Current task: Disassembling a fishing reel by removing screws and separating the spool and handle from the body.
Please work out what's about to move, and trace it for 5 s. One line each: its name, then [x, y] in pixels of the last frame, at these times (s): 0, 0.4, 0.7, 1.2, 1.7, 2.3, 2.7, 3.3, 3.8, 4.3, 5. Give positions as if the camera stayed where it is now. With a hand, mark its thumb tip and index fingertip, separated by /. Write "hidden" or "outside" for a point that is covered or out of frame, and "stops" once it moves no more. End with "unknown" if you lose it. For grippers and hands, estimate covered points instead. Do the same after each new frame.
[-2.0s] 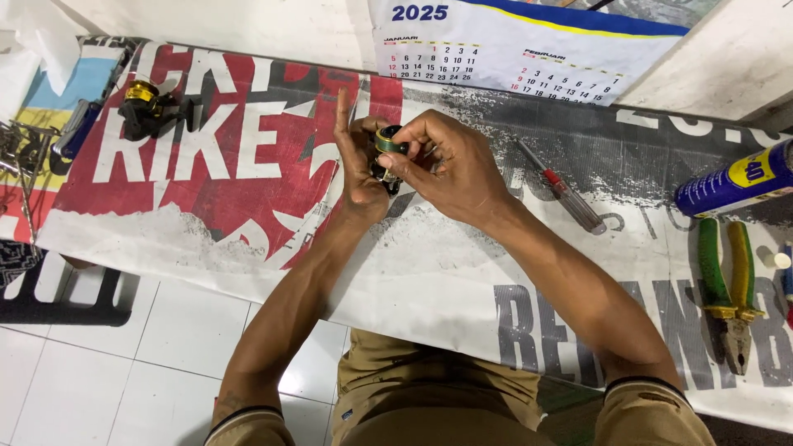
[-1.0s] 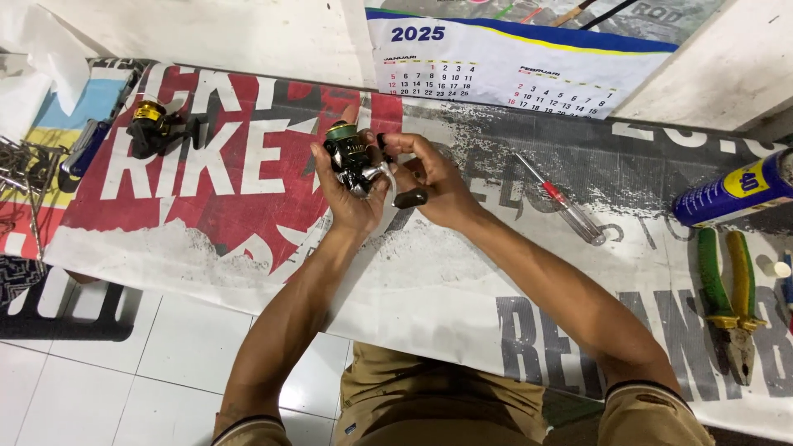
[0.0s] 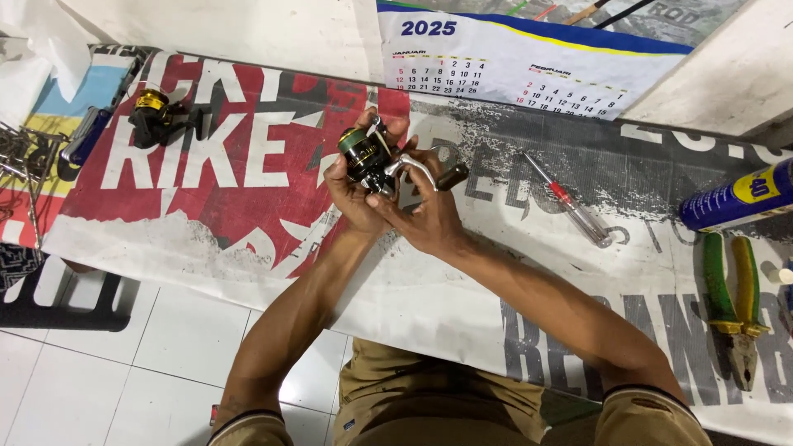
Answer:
black spinning reel with green line: [368, 160] [361, 145] [361, 137] [368, 140] [369, 147] [380, 147] [380, 149] [388, 153] [386, 152] [391, 149] [389, 157]
small crumpled white tissue: hidden [378, 179] [377, 182] [400, 160] [421, 145] [384, 167] [387, 162] [404, 149] [430, 125] [388, 170] [398, 159]
left hand: [340, 160]/[368, 112] [327, 148]/[339, 107] [319, 145]/[339, 111] [365, 152]/[342, 115] [370, 166]/[319, 115] [369, 183]/[356, 111] [381, 171]/[366, 110] [369, 165]/[367, 124] [363, 152]/[374, 108] [423, 190]/[394, 118] [422, 189]/[391, 103]
right hand: [372, 197]/[391, 156] [384, 185]/[410, 151] [385, 190]/[387, 162] [401, 166]/[398, 132] [426, 144]/[419, 124] [391, 173]/[383, 154] [403, 169]/[387, 147] [413, 151]/[403, 134] [445, 123]/[439, 104] [402, 178]/[399, 158] [414, 162]/[400, 151]

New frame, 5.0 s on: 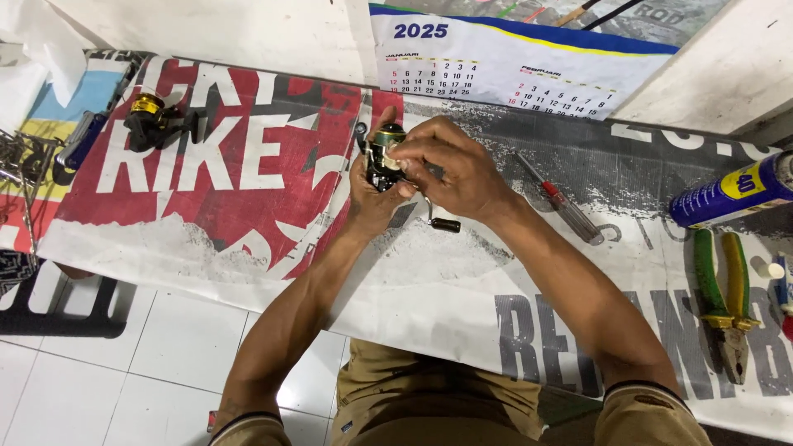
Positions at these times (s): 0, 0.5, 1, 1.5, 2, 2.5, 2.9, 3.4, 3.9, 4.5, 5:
black spinning reel with green line: [383, 157] [380, 153] [402, 174] [397, 175] [393, 178] [393, 169] [378, 170] [383, 162] [377, 162] [383, 159] [381, 154]
small crumpled white tissue: [392, 159] [416, 137] [409, 136] [422, 137] [401, 150] [416, 130] [412, 156] [418, 159] [403, 160] [390, 186] [406, 169]
left hand: [416, 188]/[384, 104] [398, 174]/[376, 105] [381, 191]/[420, 145] [367, 187]/[411, 121] [415, 210]/[396, 157] [366, 157]/[392, 152] [353, 137]/[380, 139] [333, 137]/[401, 136] [320, 146]/[389, 157] [346, 143]/[426, 136] [357, 153]/[403, 159]
right hand: [407, 162]/[393, 151] [431, 132]/[420, 123] [423, 136]/[411, 131] [439, 119]/[429, 112] [407, 152]/[404, 139] [422, 136]/[419, 123] [406, 164]/[395, 139] [402, 157]/[400, 136] [391, 167]/[395, 150] [382, 191]/[371, 174] [393, 173]/[388, 160]

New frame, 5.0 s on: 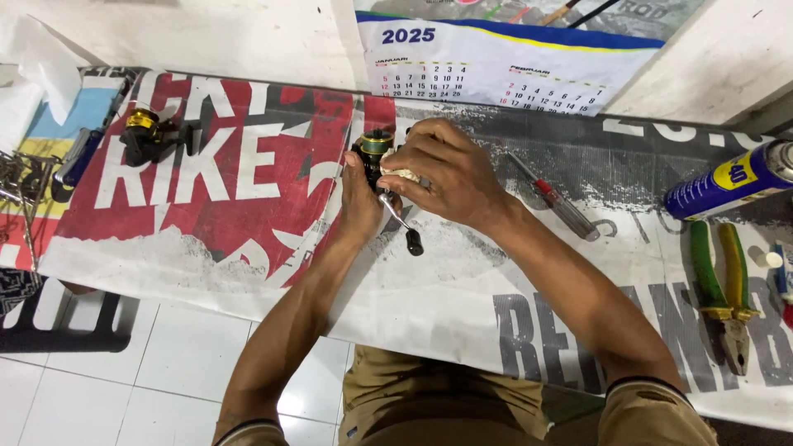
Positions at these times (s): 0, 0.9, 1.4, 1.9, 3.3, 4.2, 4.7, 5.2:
black spinning reel with green line: [374, 159] [402, 194] [400, 175] [397, 160] [379, 153] [389, 160] [381, 160] [377, 156]
small crumpled white tissue: [399, 172] [392, 154] hidden hidden [388, 172] [386, 160] [388, 169] [438, 107]
left hand: [350, 159]/[397, 163] [372, 147]/[408, 170] [326, 164]/[387, 133] [403, 190]/[363, 121] [362, 151]/[374, 136] [367, 153]/[385, 184] [365, 152]/[393, 174] [337, 142]/[384, 151]
right hand: [386, 177]/[381, 165] [407, 155]/[392, 152] [390, 190]/[392, 157] [405, 148]/[414, 153] [395, 169]/[387, 172] [403, 168]/[393, 166] [394, 177]/[392, 173] [448, 117]/[449, 112]

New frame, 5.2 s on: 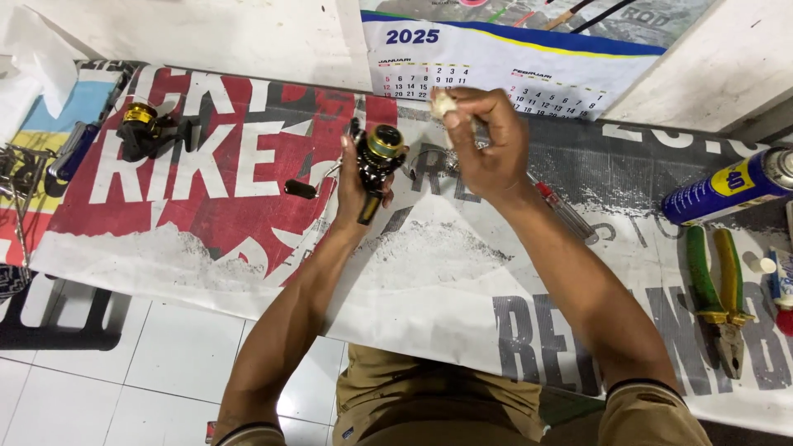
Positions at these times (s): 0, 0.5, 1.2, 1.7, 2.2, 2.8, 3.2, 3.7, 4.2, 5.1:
black spinning reel with green line: [379, 155] [350, 150] [349, 150] [373, 162] [388, 165] [355, 150] [359, 155] [362, 156] [378, 161] [386, 173]
small crumpled white tissue: [442, 107] [408, 159] [377, 170] hidden hidden hidden hidden hidden hidden hidden
thin metal bail wire with black end: hidden hidden hidden hidden hidden [414, 174] [415, 178] [419, 185] [437, 121] [423, 142]
left hand: [339, 140]/[386, 150] [326, 143]/[378, 145] [323, 144]/[367, 148] [340, 147]/[387, 158] [354, 148]/[400, 165] [335, 140]/[379, 144] [340, 143]/[383, 138] [338, 143]/[387, 138] [363, 151]/[377, 146] [364, 144]/[394, 154]
right hand: [453, 117]/[453, 112] [401, 164]/[397, 150] [383, 184]/[383, 184] [394, 170]/[387, 117] [399, 175]/[407, 149] [428, 174]/[418, 154] [415, 182]/[406, 172] [424, 176]/[426, 173] [440, 132]/[436, 121] [424, 151]/[418, 143]

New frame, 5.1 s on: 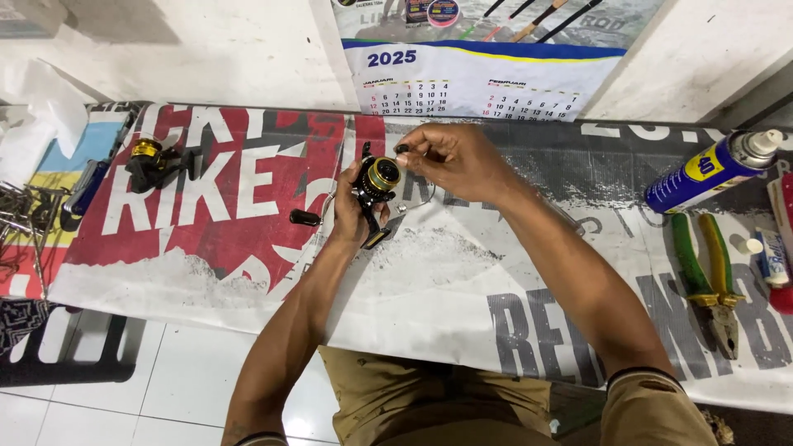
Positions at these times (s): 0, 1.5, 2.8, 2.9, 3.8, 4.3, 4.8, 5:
black spinning reel with green line: [375, 183] [374, 168] [354, 170] [356, 173] [363, 172] [371, 175] stops
thin metal bail wire with black end: [404, 151] [425, 119] [404, 133] [403, 133] [395, 157] [396, 162] [401, 169] [401, 173]
left hand: [352, 158]/[382, 165] [382, 190]/[374, 171] [382, 173]/[360, 155] [384, 178]/[352, 151] [392, 171]/[352, 148] [396, 173]/[363, 150] [399, 177]/[371, 152] [398, 178]/[372, 153]
right hand: [405, 160]/[399, 152] [428, 122]/[423, 109] [404, 140]/[398, 120] [400, 141]/[395, 121] [399, 160]/[387, 151] [400, 170]/[389, 172] [404, 171]/[390, 178] [405, 170]/[392, 182]

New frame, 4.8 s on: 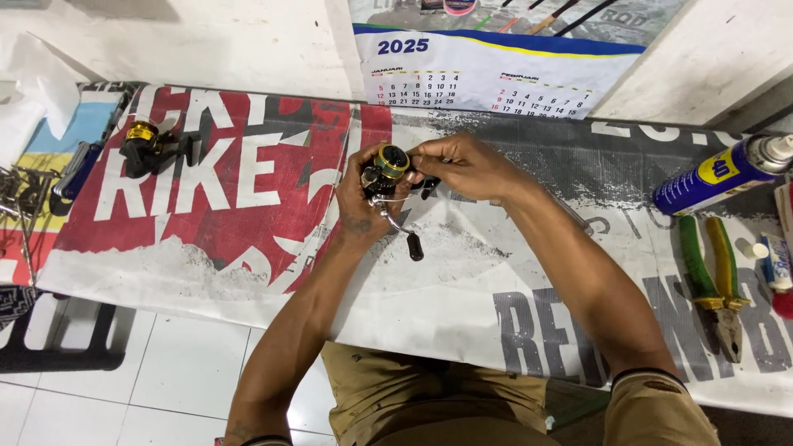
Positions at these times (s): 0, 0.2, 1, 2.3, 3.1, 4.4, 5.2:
black spinning reel with green line: [385, 172] [386, 172] [364, 165] [372, 157] [390, 156] [378, 162] [366, 161]
thin metal bail wire with black end: [413, 165] [412, 170] [388, 184] [395, 145] [408, 142] [395, 159] [401, 130]
left hand: [409, 173]/[381, 147] [408, 174]/[382, 147] [391, 163]/[356, 141] [393, 167]/[364, 152] [387, 166]/[387, 148] [385, 170]/[390, 169] [375, 170]/[374, 133]
right hand: [416, 167]/[400, 174] [417, 166]/[402, 178] [411, 185]/[392, 163] [408, 142]/[400, 142] [419, 138]/[409, 133] [392, 173]/[384, 174] [408, 165]/[397, 172]

